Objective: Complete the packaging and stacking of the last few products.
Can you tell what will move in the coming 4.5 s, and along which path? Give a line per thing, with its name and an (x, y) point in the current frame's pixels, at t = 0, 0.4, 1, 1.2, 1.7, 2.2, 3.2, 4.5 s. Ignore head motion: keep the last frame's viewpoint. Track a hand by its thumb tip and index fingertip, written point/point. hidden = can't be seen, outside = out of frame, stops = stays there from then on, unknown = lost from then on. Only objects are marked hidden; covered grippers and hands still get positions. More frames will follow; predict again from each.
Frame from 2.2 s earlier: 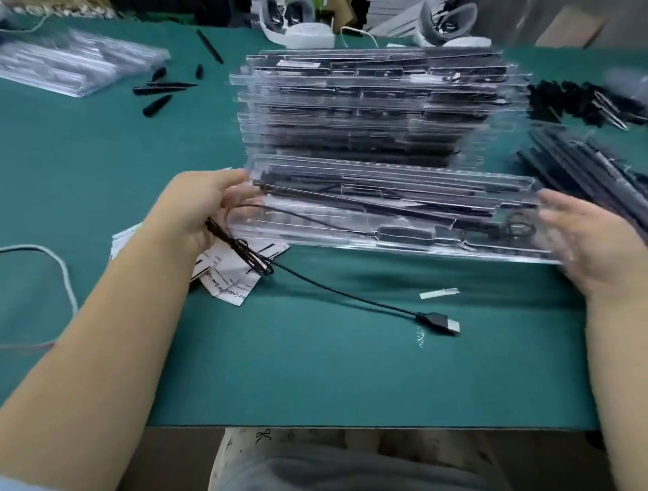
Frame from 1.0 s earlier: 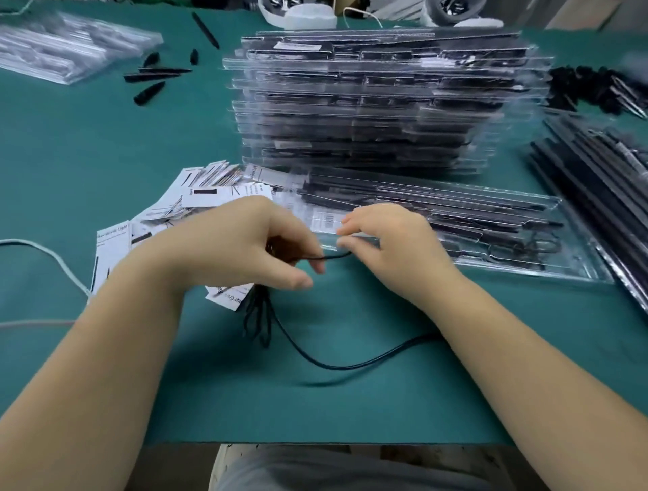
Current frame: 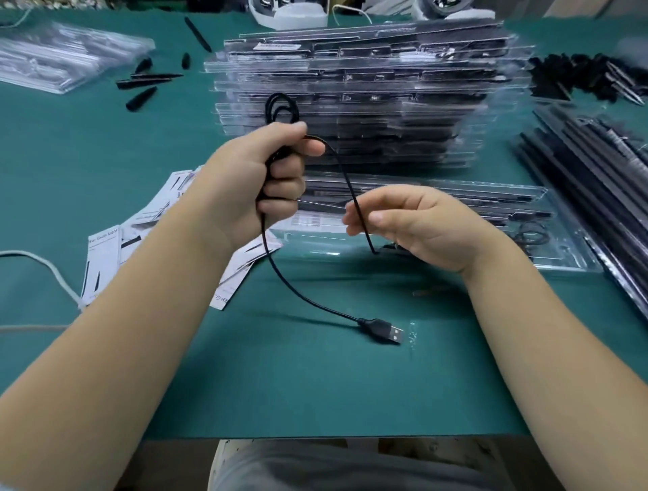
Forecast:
black USB cable: (277, 172) (340, 183) (386, 209) (378, 206) (394, 208) (393, 209) (420, 218) (412, 227)
left hand: (302, 128)/(316, 153) (359, 183)/(368, 181) (406, 173)/(396, 216) (374, 184)/(381, 213) (419, 182)/(403, 203) (382, 157)/(398, 173) (411, 178)/(394, 185) (327, 159)/(287, 218)
right hand: (368, 220)/(352, 212) (407, 208)/(396, 185) (414, 164)/(407, 170) (405, 164)/(408, 175) (405, 166)/(400, 180) (390, 180)/(386, 179) (399, 183)/(384, 191) (405, 158)/(403, 189)

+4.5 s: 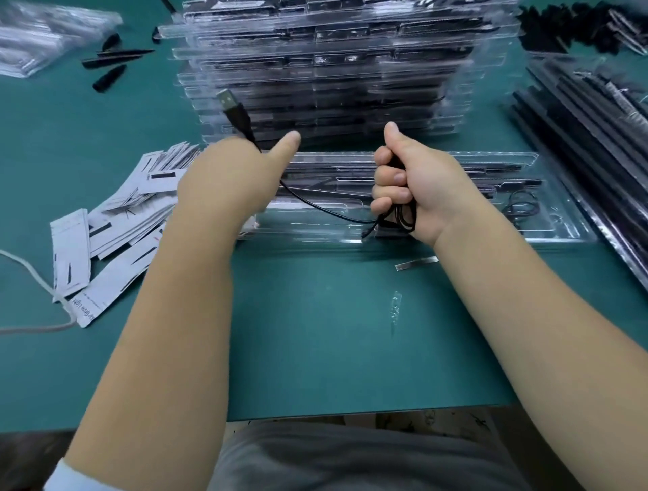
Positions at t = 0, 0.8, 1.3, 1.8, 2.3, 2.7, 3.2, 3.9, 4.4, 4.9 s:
clear blister pack with black rods: (413, 196) (413, 196) (413, 196) (413, 196) (413, 196) (413, 196) (413, 196) (413, 196) (404, 184) (380, 192)
black USB cable: (393, 197) (397, 197) (379, 187) (375, 181) (390, 181) (389, 180) (386, 177) (392, 191) (344, 180) (302, 214)
left hand: (299, 129)/(262, 195) (381, 179)/(350, 208) (344, 170)/(347, 125) (340, 159)/(343, 138) (345, 169)/(347, 178) (339, 148)/(349, 144) (353, 152)/(386, 165) (351, 210)/(363, 174) (299, 190)/(295, 189) (277, 238)/(286, 209)
right hand: (382, 123)/(381, 157) (397, 126)/(386, 154) (387, 105)/(369, 163) (330, 163)/(350, 184) (350, 144)/(341, 172) (352, 134)/(345, 163) (379, 102)/(398, 173) (385, 128)/(373, 155) (328, 178)/(322, 166) (289, 207)/(310, 210)

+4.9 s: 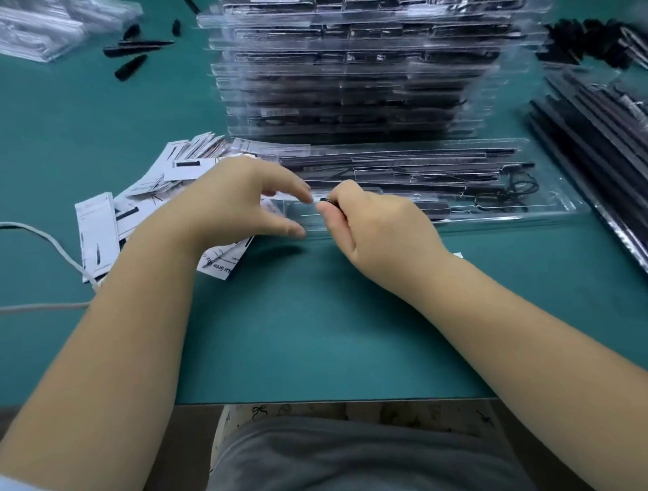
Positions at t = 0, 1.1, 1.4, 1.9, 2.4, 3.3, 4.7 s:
clear blister pack with black rods: (413, 186) (405, 185) (401, 183) (402, 176) (400, 179) (398, 176) (393, 173)
black USB cable: (334, 206) (312, 218) (313, 209) (314, 194) hidden hidden (326, 197)
left hand: (304, 229)/(314, 200) (295, 193)/(301, 196) (296, 192)/(302, 195) (307, 189)/(287, 200) (310, 213)/(321, 197) (315, 223)/(319, 199) (345, 249)/(329, 185)
right hand: (325, 197)/(339, 202) (307, 214)/(327, 220) (323, 235)/(317, 227) (336, 205)/(314, 179) (332, 217)/(322, 217) (351, 225)/(314, 207) (360, 266)/(357, 219)

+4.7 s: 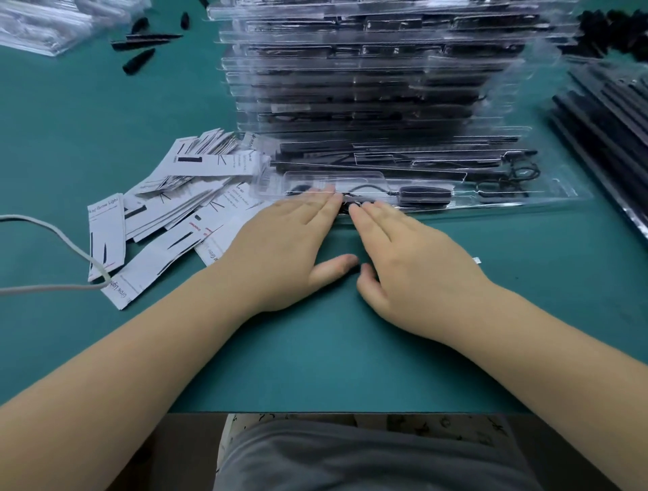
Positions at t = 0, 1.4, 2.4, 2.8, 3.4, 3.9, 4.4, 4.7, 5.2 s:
black USB cable: (339, 198) (332, 194) (316, 192) (325, 199) stops
white printed paper card: (211, 165) (211, 165) (211, 165) (211, 165) (207, 146) (340, 217) (342, 225) (343, 224) (322, 203)
left hand: (359, 253)/(341, 185) (362, 265)/(354, 188) (350, 266)/(354, 199) (184, 166)/(192, 142) (177, 139)/(178, 136) (314, 210)/(309, 213) (321, 228)/(318, 215) (305, 202)/(321, 204) (316, 219)/(316, 196)
right hand: (373, 270)/(371, 221) (360, 263)/(360, 226) (349, 197)/(357, 177) (351, 194)/(365, 181) (350, 185)/(361, 175) (356, 171)/(360, 167) (352, 176)/(355, 168) stops

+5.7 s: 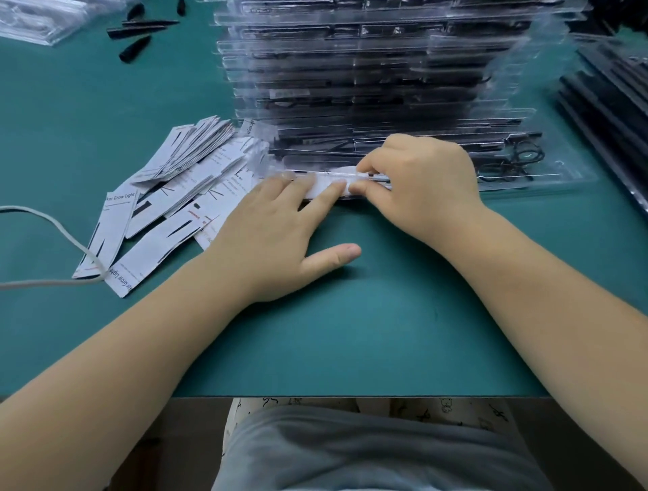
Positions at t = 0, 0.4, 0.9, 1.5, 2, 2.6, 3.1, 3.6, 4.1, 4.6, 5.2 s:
white printed paper card: (329, 183) (324, 187) (323, 186) (323, 179) (326, 174) (328, 178) (325, 182) (334, 179) (333, 182) (322, 161) (327, 171)
left hand: (354, 248)/(338, 177) (282, 176)/(267, 145) (303, 183)/(292, 146) (281, 188)/(278, 170) (286, 172)/(270, 158) (293, 172)/(276, 157) (282, 186)/(270, 161) (282, 170)/(275, 161) (273, 182)/(257, 150) (265, 141)/(260, 156) (274, 160)/(265, 170)
right hand: (349, 176)/(358, 162) (351, 174)/(357, 157) (346, 178)/(367, 155) (343, 174)/(367, 152) (342, 185)/(370, 162) (348, 183)/(361, 161) (344, 189)/(360, 164) (345, 185)/(345, 157) (339, 193)/(329, 171) (351, 168)/(348, 151) (357, 188)/(347, 156)

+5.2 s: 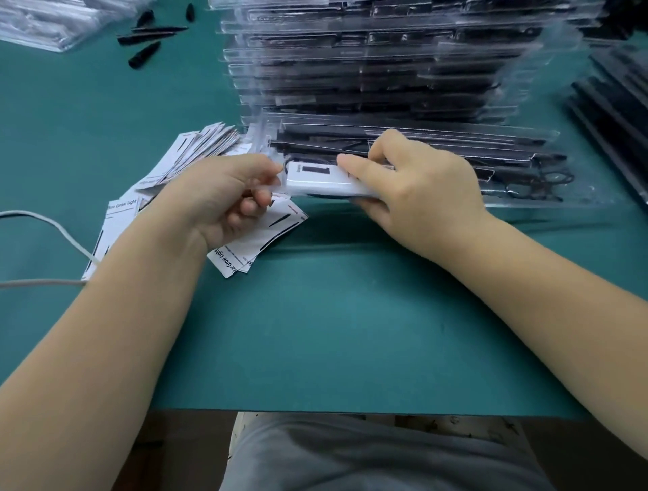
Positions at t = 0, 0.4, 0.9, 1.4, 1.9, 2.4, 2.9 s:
clear blister pack with black rods: (425, 162) (432, 160) (410, 175) (398, 225) (347, 207) (343, 213) (367, 249)
white printed paper card: (332, 179) (328, 167) (308, 112) (308, 112) hidden hidden hidden
left hand: (279, 168)/(270, 179) (219, 156)/(243, 121) (223, 82)/(239, 107) (253, 159)/(251, 174) (188, 135)/(190, 151) (180, 146)/(160, 159) (224, 153)/(202, 172)
right hand: (363, 197)/(353, 165) (365, 163)/(351, 152) (310, 132)/(339, 132) (309, 153)/(331, 176) (522, 167)/(525, 187) (533, 175)/(515, 169) (531, 191)/(524, 199)

